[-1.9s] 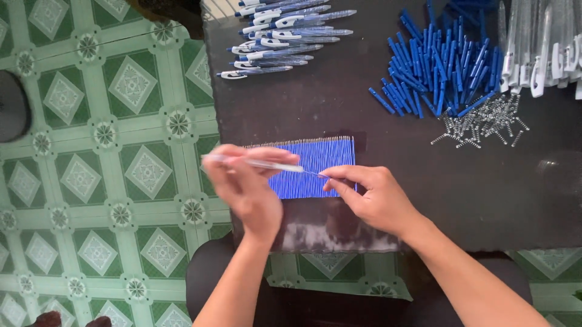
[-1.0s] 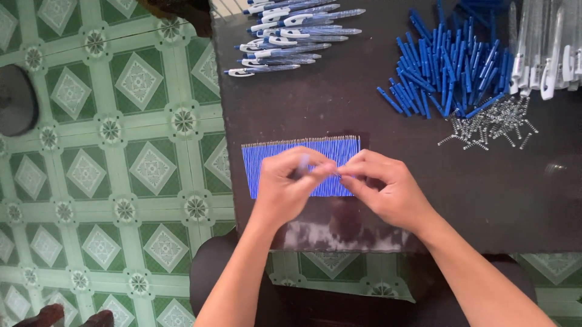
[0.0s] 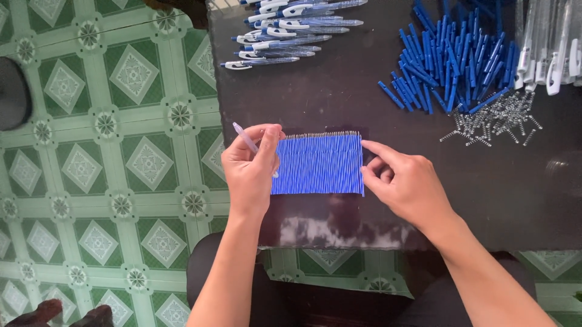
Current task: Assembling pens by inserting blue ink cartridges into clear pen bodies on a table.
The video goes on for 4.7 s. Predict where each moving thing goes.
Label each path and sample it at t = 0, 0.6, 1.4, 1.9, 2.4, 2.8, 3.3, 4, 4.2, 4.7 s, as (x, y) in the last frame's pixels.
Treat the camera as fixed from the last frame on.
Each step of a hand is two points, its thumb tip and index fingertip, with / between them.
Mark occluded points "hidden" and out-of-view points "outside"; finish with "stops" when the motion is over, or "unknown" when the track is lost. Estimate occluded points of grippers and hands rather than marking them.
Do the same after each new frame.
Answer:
clear pen barrel with white clip: (254, 148) (321, 177) (323, 163) hidden hidden hidden hidden hidden hidden hidden
clear pen with white clip: (292, 42) (292, 42) (292, 42) (292, 42) (292, 42) (304, 42) (316, 145) (285, 153) (291, 156) (294, 157)
left hand: (272, 130)/(280, 128) (352, 195)/(347, 193) (316, 159)/(329, 155) (281, 136)/(279, 112) (269, 51)/(273, 42) (272, 51)/(275, 48) (333, 166)/(335, 156) (279, 147)/(281, 138) (288, 151)/(291, 140) (290, 151)/(292, 148)
right hand: (368, 172)/(364, 148) (341, 202)/(335, 177) (350, 202)/(345, 176) outside outside (565, 93)/(559, 97) (357, 167)/(353, 171) (356, 172)/(348, 193) (353, 176)/(338, 182) (345, 179)/(349, 185)

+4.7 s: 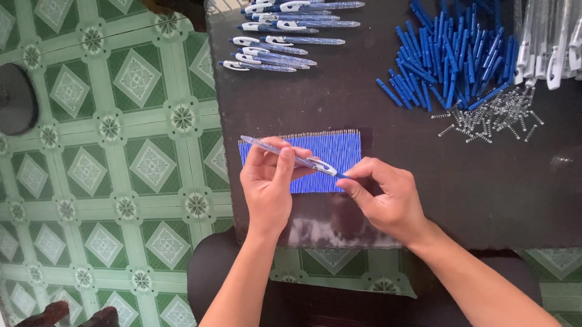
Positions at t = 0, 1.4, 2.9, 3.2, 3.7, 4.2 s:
clear pen with white clip: (289, 155) (285, 169) (281, 166) (291, 168) (340, 216) (339, 211)
thin blue ink cartridge: hidden (333, 166) (363, 160) stops
blue plastic pen plunger: (344, 177) hidden (389, 154) (389, 160) (400, 153) (401, 165)
left hand: (285, 150)/(287, 146) (324, 161)/(324, 163) (316, 160)/(314, 163) (323, 166)/(319, 168) (360, 232)/(362, 208) (357, 228)/(364, 199)
right hand: (340, 176)/(344, 182) (351, 172)/(341, 174) (369, 154)/(369, 146) (371, 159)/(368, 154) (383, 156)/(377, 149) (398, 167)/(394, 168)

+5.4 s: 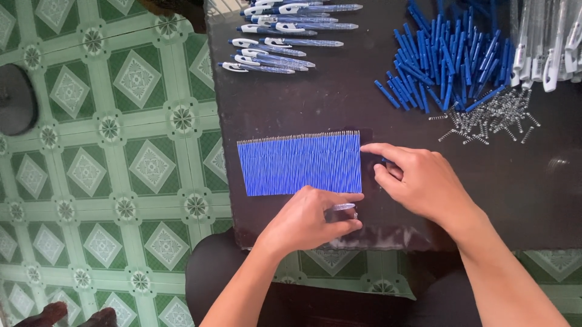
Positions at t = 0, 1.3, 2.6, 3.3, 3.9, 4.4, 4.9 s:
clear pen with white clip: (338, 208) (317, 191) (301, 221) (315, 227) (328, 213) hidden hidden
clear pen with white clip: (256, 68) (256, 68) (256, 68) (256, 68) (256, 68) (256, 68) (266, 92)
blue plastic pen plunger: (387, 163) (372, 178) (401, 76) stops
left hand: (355, 232)/(352, 225) (350, 196)/(349, 190) (337, 229)/(331, 236) (345, 241)/(332, 250) (322, 209)/(336, 204) (252, 92)/(256, 75) (243, 97)/(250, 90)
right hand: (379, 167)/(368, 152) (373, 180)/(368, 175) (345, 211)/(330, 203) (342, 246)/(339, 247) (384, 190)/(389, 184) (579, 84)/outside unknown

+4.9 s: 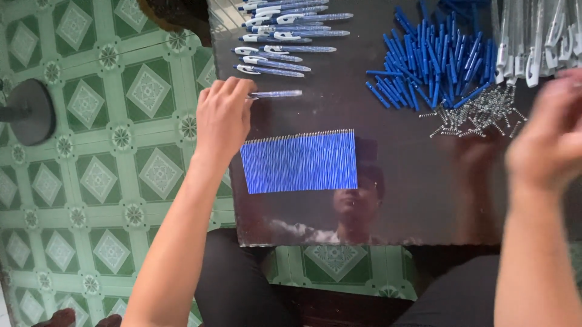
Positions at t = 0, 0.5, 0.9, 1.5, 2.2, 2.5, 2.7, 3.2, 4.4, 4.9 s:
clear pen with white clip: (266, 94) (288, 193) (288, 186) (278, 158) (290, 158) (292, 156) (295, 154) (265, 161) (256, 150) (279, 169)
thin blue ink cartridge: hidden hidden hidden hidden hidden hidden hidden (319, 174) (299, 153) (321, 178)
blue plastic pen plunger: hidden hidden hidden (340, 174) (338, 180) (342, 172) (344, 172) (345, 178) (362, 176) (371, 180)
left hand: (245, 99)/(251, 92) (308, 195)/(306, 188) (291, 183)/(296, 184) (287, 149)/(295, 162) (302, 151)/(304, 162) (302, 148)/(302, 159) (309, 143)/(310, 159) (286, 156)/(284, 165) (291, 147)/(296, 150) (306, 161)/(308, 164)

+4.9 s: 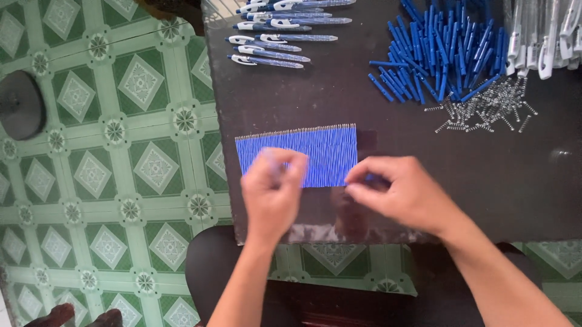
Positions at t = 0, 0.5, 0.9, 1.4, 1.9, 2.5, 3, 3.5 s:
clear pen with white clip: (274, 167) (267, 177) (276, 181) (304, 182) (320, 172) (316, 165) hidden hidden
clear pen with white clip: (266, 62) (266, 62) (266, 62) (266, 62) (266, 62) (266, 62) (266, 62) (268, 75)
thin blue ink cartridge: (318, 176) (375, 149) (360, 155) (357, 154) hidden hidden hidden hidden
blue plastic pen plunger: (371, 178) (395, 151) (383, 161) (379, 163) (383, 175) (384, 176) hidden hidden
left hand: (303, 158)/(305, 161) (292, 164)/(293, 167) (300, 169)/(302, 174) (325, 182)/(323, 187) (330, 188)/(335, 181) (320, 165)/(333, 158) (259, 84)/(259, 69) (249, 74)/(256, 69)
right hand: (357, 186)/(350, 180) (373, 152)/(375, 141) (363, 163)/(361, 147) (354, 175)/(350, 147) (363, 178)/(356, 157) (357, 182)/(353, 167) (548, 73)/(553, 61) (547, 105)/(559, 100)

